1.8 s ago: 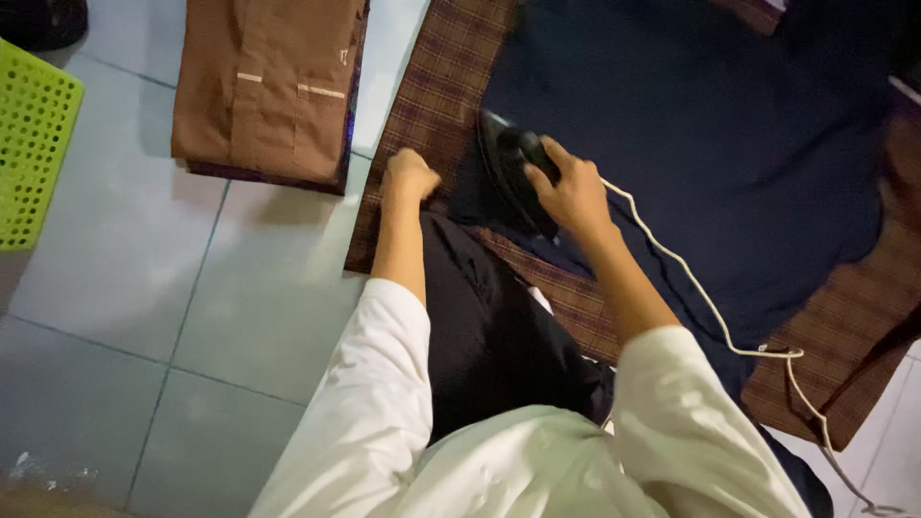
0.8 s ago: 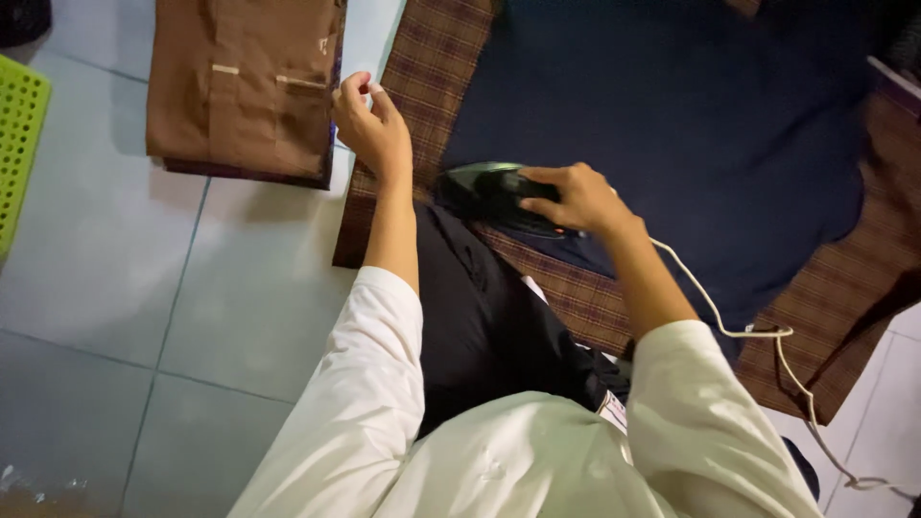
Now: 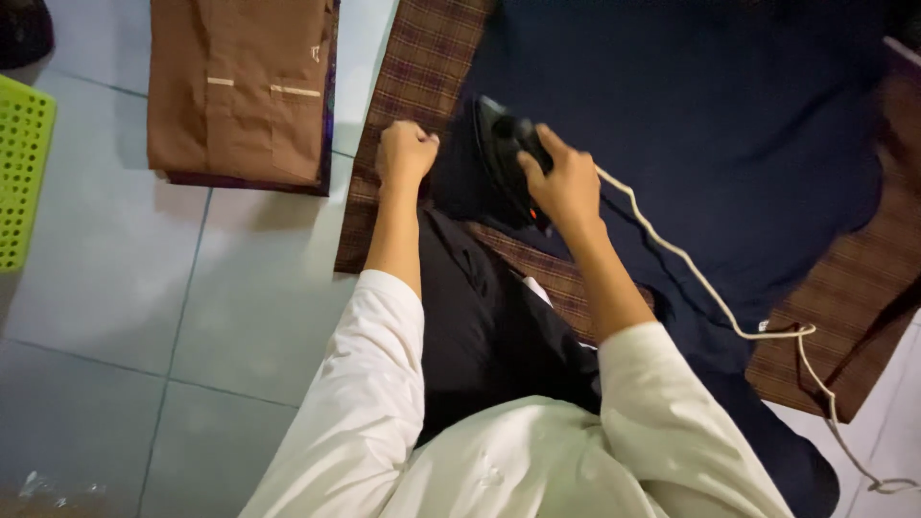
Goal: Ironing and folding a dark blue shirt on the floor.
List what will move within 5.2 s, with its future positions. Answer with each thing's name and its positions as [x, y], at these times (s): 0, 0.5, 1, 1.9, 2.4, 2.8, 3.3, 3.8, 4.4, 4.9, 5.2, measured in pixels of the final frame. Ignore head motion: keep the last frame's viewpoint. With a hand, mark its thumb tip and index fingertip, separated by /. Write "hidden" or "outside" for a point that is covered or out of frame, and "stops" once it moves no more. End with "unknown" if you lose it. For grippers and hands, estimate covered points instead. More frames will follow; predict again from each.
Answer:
black clothes iron with white cord: [512, 163] [513, 177] [534, 164] [644, 219] [643, 200] [766, 259] [785, 311] [801, 262] [787, 252] [750, 291] [768, 254]
left hand: [435, 135]/[426, 152] [452, 170]/[434, 168] [445, 170]/[431, 165] [440, 170]/[433, 176] [440, 170]/[433, 176] [438, 169]/[431, 175] [526, 165]/[521, 127] [559, 209]/[556, 188] [562, 193]/[556, 176] [537, 160]/[531, 146] [489, 128]/[482, 122]
right hand: [522, 156]/[540, 124] [526, 180]/[548, 151] [541, 159]/[563, 130] [659, 218]/[688, 201] [645, 194]/[673, 175] [793, 245]/[824, 246] [819, 302]/[834, 313] [853, 236]/[849, 252] [845, 228]/[854, 243] [759, 284]/[790, 265] [783, 246]/[810, 224]

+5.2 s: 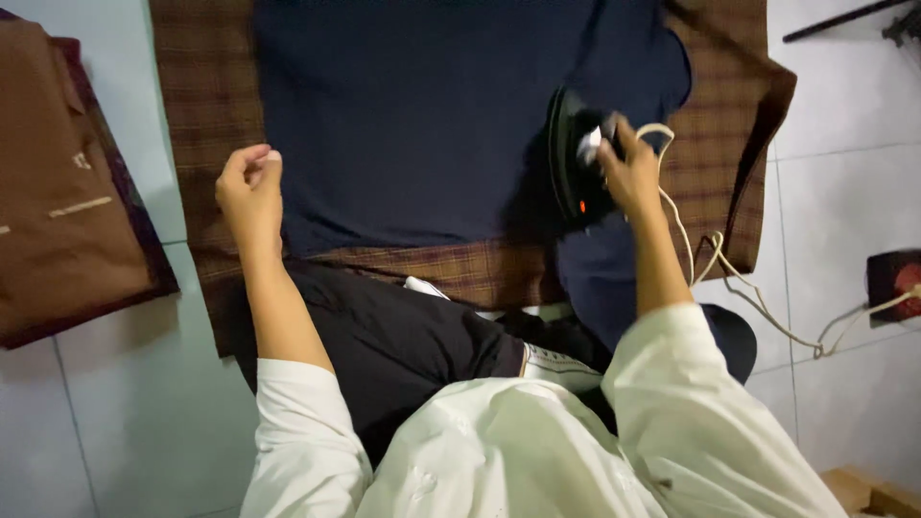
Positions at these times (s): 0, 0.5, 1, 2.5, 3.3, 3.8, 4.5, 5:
black clothes iron with white cord: [583, 158] [481, 215] [634, 204] [802, 141] [767, 180] stops
dark blue long-sleeved shirt: [468, 108] [468, 108] [468, 108] [468, 108] [500, 66] [527, 94] [525, 183] [522, 176]
left hand: [275, 153]/[270, 149] [253, 156]/[253, 153] [273, 153]/[272, 149] [415, 197]/[401, 178] [328, 166]/[249, 182] [277, 178]/[260, 163] [287, 328]/[292, 314] [369, 178]/[342, 140]
right hand: [599, 145]/[614, 115] [492, 218]/[485, 181] [652, 208]/[666, 186] [743, 166]/[763, 168] [651, 225]/[659, 219] [736, 249]/[751, 240] [725, 360]/[731, 342] [656, 244]/[673, 206]

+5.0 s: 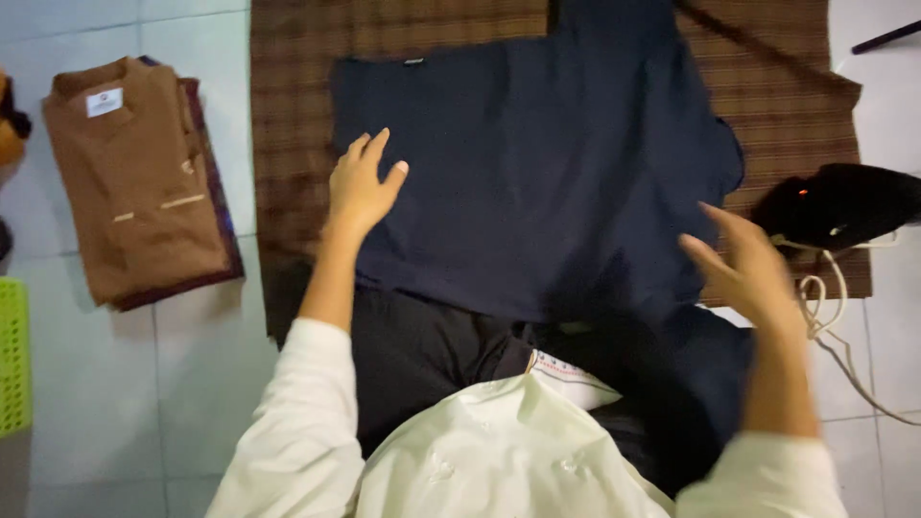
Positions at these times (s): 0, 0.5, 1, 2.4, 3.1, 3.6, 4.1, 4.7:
black clothes iron with white cord: [840, 206] [840, 206] [840, 206] [840, 206] [840, 206] [840, 206] [840, 206] [893, 183]
dark blue long-sleeved shirt: [547, 176] [540, 164] [540, 168] [543, 155] [538, 145] [540, 149] [546, 154] [539, 166]
left hand: [404, 173]/[385, 141] [362, 167]/[350, 186] [390, 156]/[377, 152] [341, 78]/[333, 63] [363, 49]/[343, 14] [373, 120]/[347, 94] [355, 135]/[345, 156] [525, 165]/[507, 122]
right hand: [685, 243]/[709, 207] [644, 228]/[669, 204] [655, 227]/[696, 202] [672, 228]/[698, 195] [653, 146]/[688, 134] [739, 89]/[761, 61] [774, 117]/[784, 115] [812, 211]/[851, 200]

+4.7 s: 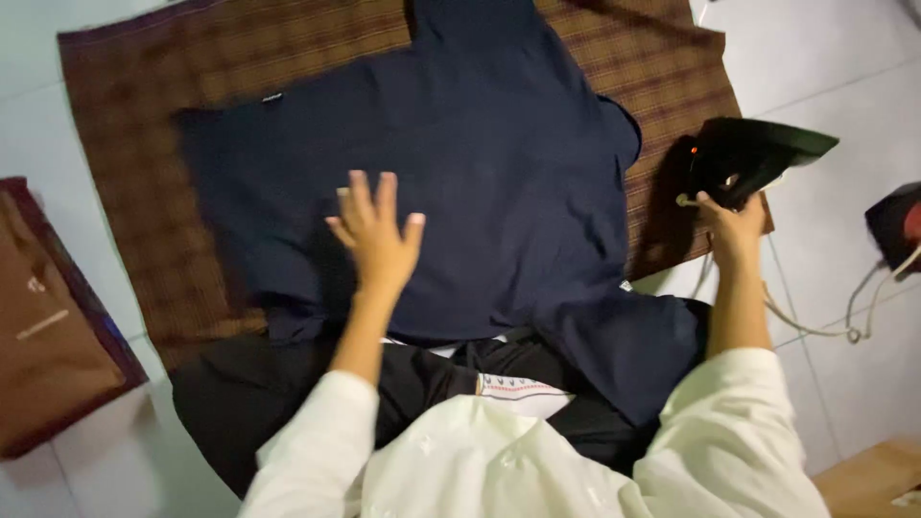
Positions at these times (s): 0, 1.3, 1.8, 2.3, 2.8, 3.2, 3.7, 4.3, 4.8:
black clothes iron with white cord: [751, 158] [524, 146] [529, 141] [574, 127] [566, 131] [516, 147] [490, 162] [478, 144] [449, 147]
left hand: [416, 215]/[384, 175] [431, 251]/[408, 225] [218, 253]/[220, 252] [235, 247]/[238, 246] [232, 247]/[237, 244] [233, 247]/[237, 243] [227, 245]/[234, 243] [243, 242]/[245, 242] [261, 236]/[255, 242]
right hand: [692, 195]/[721, 177] [519, 133]/[559, 94] [526, 133]/[575, 87] [571, 95]/[624, 51] [564, 115]/[607, 66] [513, 145]/[544, 91] [490, 173]/[500, 113] [475, 160]/[481, 102] [437, 144]/[444, 104]

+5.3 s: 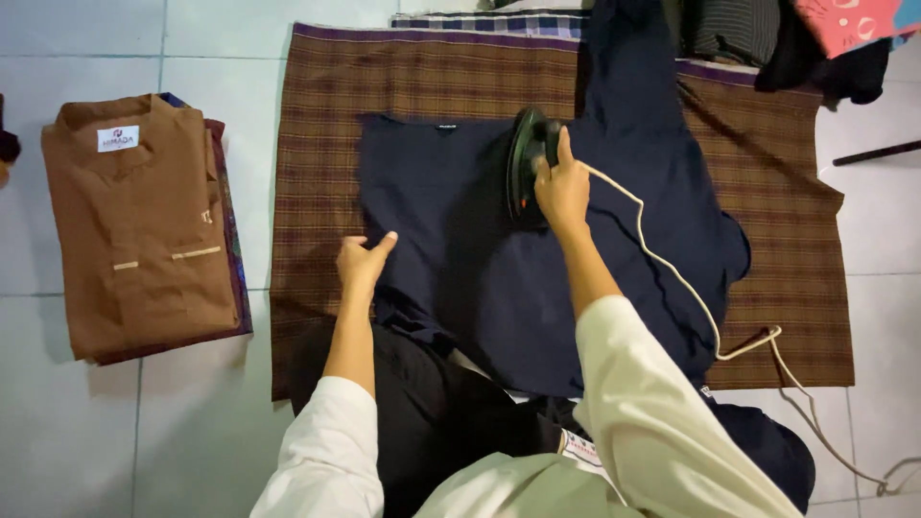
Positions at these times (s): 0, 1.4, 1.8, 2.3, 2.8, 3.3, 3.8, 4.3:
black clothes iron with white cord: [532, 167] [497, 183] [469, 177] [440, 198] [424, 214] [408, 211] [396, 177] [385, 214]
left hand: [394, 236]/[365, 239] [380, 232]/[361, 224] [378, 231]/[360, 223] [379, 230]/[366, 231] [379, 230]/[363, 226] [367, 230]/[358, 230] [350, 224]/[347, 225] [352, 224]/[351, 226]
right hand: [540, 158]/[564, 127] [505, 182]/[523, 146] [474, 172]/[494, 135] [450, 197]/[456, 155] [436, 216]/[440, 175] [420, 214]/[423, 171] [402, 179]/[411, 139] [393, 215]/[391, 171]

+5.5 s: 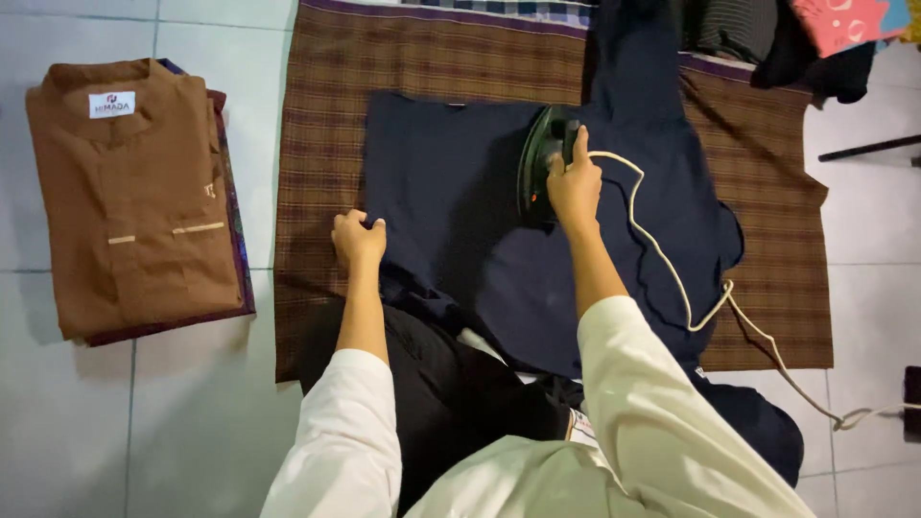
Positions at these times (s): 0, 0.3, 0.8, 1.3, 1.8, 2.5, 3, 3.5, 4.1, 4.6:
black clothes iron with white cord: [548, 165] [575, 198] [604, 228] [656, 216] [668, 194] [616, 181] [480, 237] [564, 209] [711, 267] outside
left hand: [382, 221]/[367, 220] [381, 223]/[366, 221] [378, 226]/[362, 223] [379, 227]/[363, 226] [374, 219]/[360, 221] [374, 225]/[360, 228] [377, 228]/[360, 228] [373, 231]/[359, 230] [374, 229]/[348, 229] [373, 232]/[331, 223]
right hand: [556, 157]/[582, 125] [586, 188]/[615, 160] [619, 223]/[648, 198] [683, 190]/[724, 180] [692, 174]/[731, 164] [628, 164]/[662, 143] [486, 247]/[502, 207] [574, 206]/[600, 174] [736, 275]/[742, 265] outside

